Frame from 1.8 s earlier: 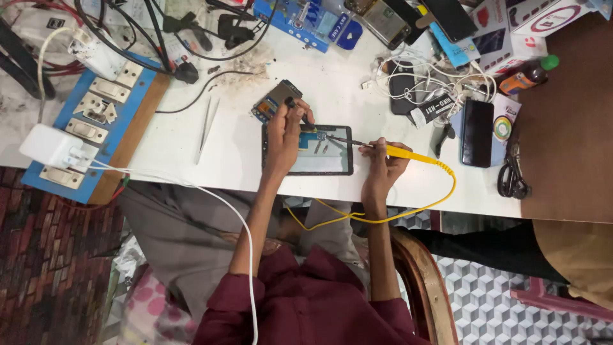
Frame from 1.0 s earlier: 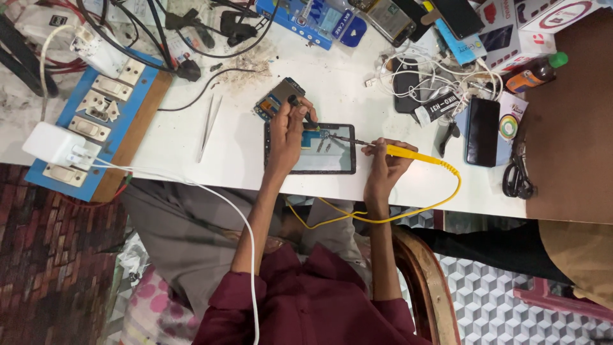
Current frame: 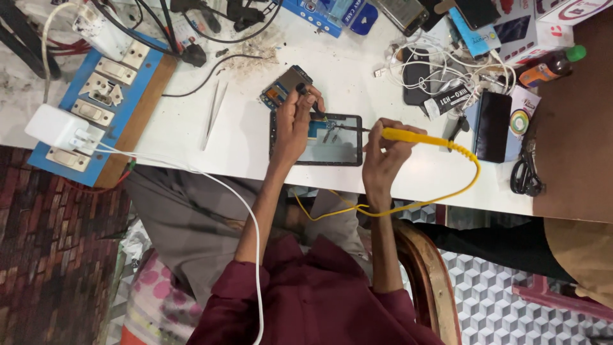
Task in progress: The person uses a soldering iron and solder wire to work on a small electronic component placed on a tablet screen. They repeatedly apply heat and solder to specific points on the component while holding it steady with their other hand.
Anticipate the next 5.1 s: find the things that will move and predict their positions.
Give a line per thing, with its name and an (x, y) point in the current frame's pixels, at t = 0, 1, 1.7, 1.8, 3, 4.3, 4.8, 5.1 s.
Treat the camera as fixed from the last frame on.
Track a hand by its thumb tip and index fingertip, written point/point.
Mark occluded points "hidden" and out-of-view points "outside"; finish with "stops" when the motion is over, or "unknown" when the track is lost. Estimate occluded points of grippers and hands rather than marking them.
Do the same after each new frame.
yellow soldering iron: (402, 136) (412, 143) (407, 148) (407, 146) (405, 146) (407, 151) stops
right hand: (377, 125)/(392, 125) (405, 130)/(400, 132) (401, 134)/(394, 141) (402, 134)/(394, 140) (399, 134)/(393, 142) (401, 139)/(394, 146) stops

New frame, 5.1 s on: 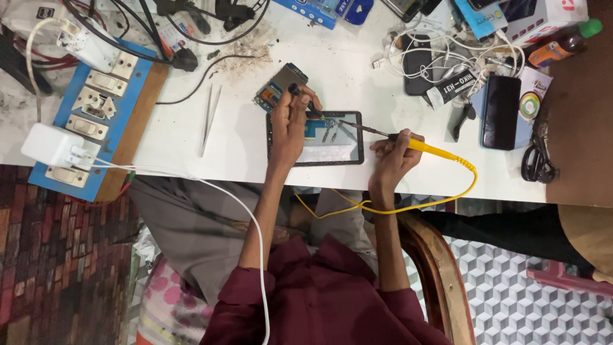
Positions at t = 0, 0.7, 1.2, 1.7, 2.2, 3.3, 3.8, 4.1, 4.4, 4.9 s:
right hand: (408, 130)/(399, 136) (403, 129)/(395, 137) (411, 129)/(402, 135) (402, 130)/(406, 125) (410, 136)/(403, 136) (395, 126)/(392, 136) stops

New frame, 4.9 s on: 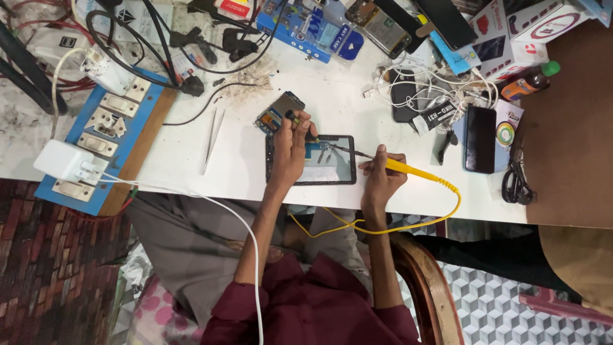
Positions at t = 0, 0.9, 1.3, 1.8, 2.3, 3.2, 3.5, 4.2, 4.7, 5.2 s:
small black and yellow screwdriver: (302, 127) (253, 130) (247, 137) (253, 137) (257, 140) (264, 137) (262, 138) (266, 141) stops
left hand: (305, 121)/(309, 120) (253, 126)/(263, 124) (246, 131)/(253, 130) (255, 131)/(263, 130) (258, 135)/(267, 136) (264, 132)/(273, 131) (261, 134)/(270, 132) (268, 138)/(276, 139) stops
right hand: (382, 147)/(381, 158) (392, 149)/(392, 153) (387, 151)/(384, 153) (379, 150)/(378, 156) (368, 146)/(368, 151) (369, 152)/(371, 156) (377, 152)/(377, 156) (371, 151)/(374, 155) stops

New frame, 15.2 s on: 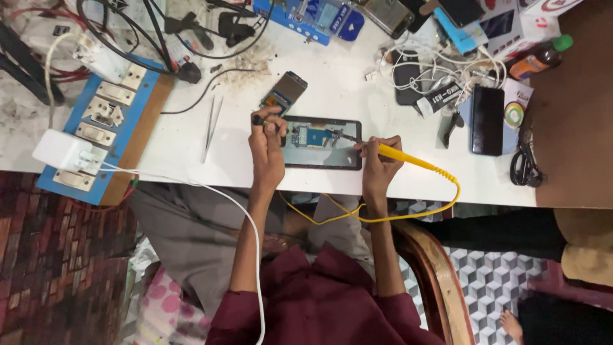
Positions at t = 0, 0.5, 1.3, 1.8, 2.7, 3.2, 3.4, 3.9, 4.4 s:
yellow soldering iron: (395, 154) (401, 160) (424, 147) (408, 142) (402, 149) (400, 149) (402, 149) (400, 151) (397, 155)
right hand: (372, 137)/(376, 146) (393, 159)/(391, 144) (419, 143)/(418, 131) (406, 131)/(396, 138) (391, 130)/(386, 145) (386, 131)/(382, 144) (389, 131)/(383, 143) (384, 132)/(382, 145) (383, 134)/(382, 147)

